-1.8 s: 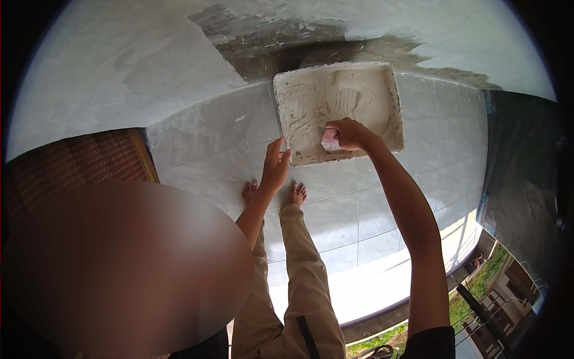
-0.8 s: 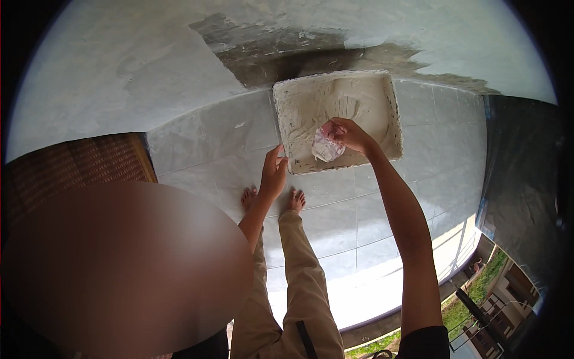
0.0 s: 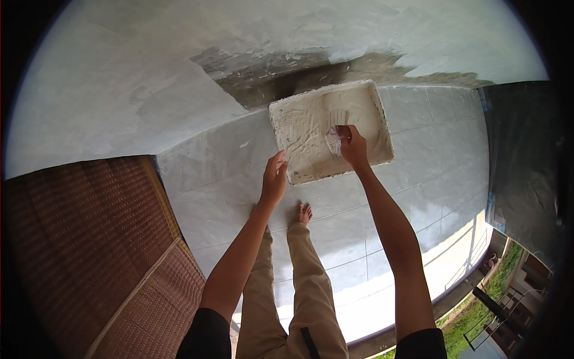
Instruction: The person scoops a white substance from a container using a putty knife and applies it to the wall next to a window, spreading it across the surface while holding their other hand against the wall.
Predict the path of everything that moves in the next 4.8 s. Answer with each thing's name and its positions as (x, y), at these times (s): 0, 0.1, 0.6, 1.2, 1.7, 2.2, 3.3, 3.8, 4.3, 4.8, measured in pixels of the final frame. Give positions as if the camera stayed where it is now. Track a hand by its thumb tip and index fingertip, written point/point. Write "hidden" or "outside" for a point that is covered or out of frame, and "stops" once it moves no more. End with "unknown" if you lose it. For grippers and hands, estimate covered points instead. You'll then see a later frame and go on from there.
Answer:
red plastic putty knife: (335, 141) (332, 142) (335, 142) (325, 155) (321, 160) (322, 160) (341, 134) (447, 13) hidden hidden
left hand: (284, 163)/(283, 150) (284, 166)/(283, 153) (284, 165)/(283, 154) (284, 171)/(283, 160) (282, 172)/(281, 161) (282, 172)/(280, 161) (265, 150)/(269, 138) unknown
right hand: (341, 136)/(343, 127) (340, 137)/(342, 128) (339, 136)/(343, 128) (333, 153)/(324, 147) (327, 156)/(317, 152) (325, 159)/(316, 153) (344, 130)/(341, 119) (472, 28)/(460, 9) unknown

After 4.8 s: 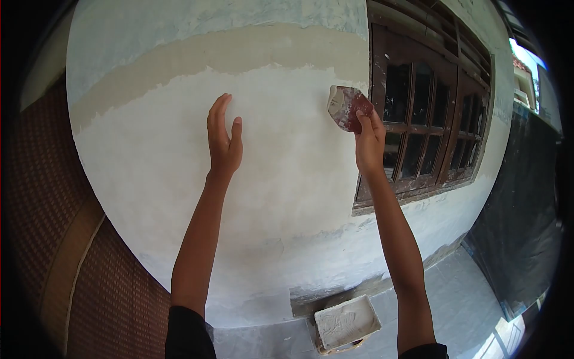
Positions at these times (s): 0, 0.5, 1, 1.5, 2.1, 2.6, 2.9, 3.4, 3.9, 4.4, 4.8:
red plastic putty knife: (349, 109) (319, 80) (318, 79) (317, 83) (319, 97) (322, 85) (318, 78) (317, 86) (325, 113) (333, 79) (324, 74)
right hand: (358, 111)/(354, 100) (327, 99)/(318, 79) (320, 95)/(312, 79) (316, 97)/(308, 84) (324, 112)/(313, 100) (328, 101)/(317, 83) (324, 92)/(313, 74) (322, 99)/(310, 85) (334, 125)/(323, 112) (336, 71)/(339, 71) (327, 67)/(333, 66)

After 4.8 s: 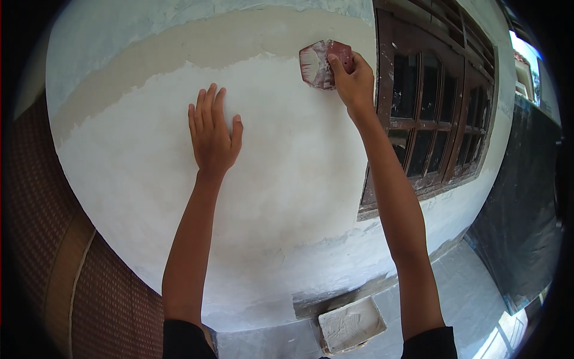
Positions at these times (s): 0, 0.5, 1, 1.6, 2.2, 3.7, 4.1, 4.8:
red plastic putty knife: (326, 65) (354, 65) (332, 57) (365, 61) (365, 61) (332, 59) (331, 58) (335, 55)
right hand: (329, 56)/(336, 55) (357, 58)/(366, 60) (338, 50)/(346, 49) (367, 53)/(371, 56) (366, 54)/(374, 55) (339, 50)/(349, 49) (342, 50)/(349, 50) (344, 48)/(351, 48)

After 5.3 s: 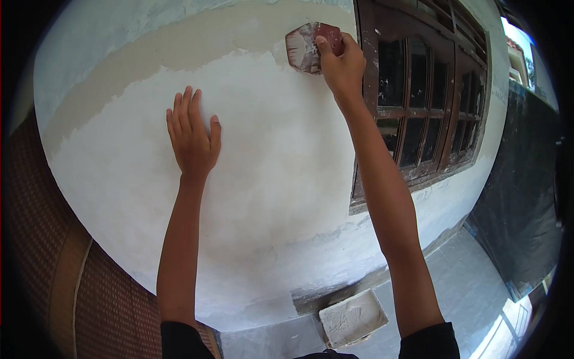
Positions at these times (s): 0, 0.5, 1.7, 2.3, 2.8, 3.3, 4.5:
red plastic putty knife: (313, 48) (316, 49) (324, 51) (359, 53) (332, 48) (341, 48) (350, 52)
right hand: (329, 39)/(337, 39) (327, 41)/(336, 40) (336, 45)/(344, 43) (361, 43)/(366, 45) (348, 41)/(353, 39) (343, 41)/(351, 40) (354, 43)/(361, 44)

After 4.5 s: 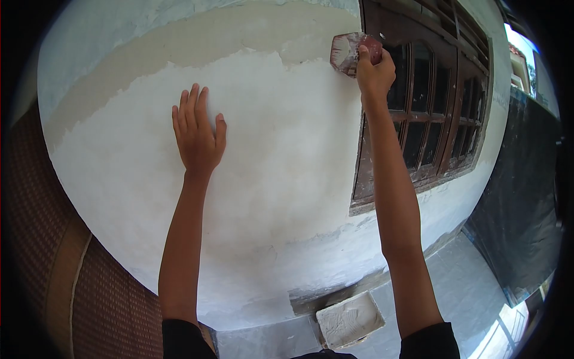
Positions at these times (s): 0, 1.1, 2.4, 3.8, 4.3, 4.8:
red plastic putty knife: (355, 55) (293, 51) (307, 44) (362, 57) (371, 59) (371, 65)
right hand: (360, 47)/(366, 48) (303, 42)/(315, 24) (322, 37)/(332, 24) (374, 52)/(386, 47) (378, 55)/(388, 51) (378, 60)/(391, 57)

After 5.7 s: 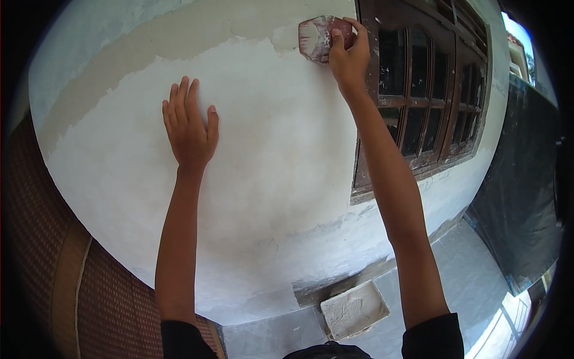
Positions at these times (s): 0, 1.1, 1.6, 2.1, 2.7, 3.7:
red plastic putty knife: (325, 39) (335, 43) (379, 128) (377, 272) (365, 324) (351, 316)
right hand: (336, 32)/(347, 21) (345, 35)/(356, 24) (390, 120)/(393, 113) (385, 269)/(385, 263) (370, 322)/(371, 317) (355, 315)/(349, 315)

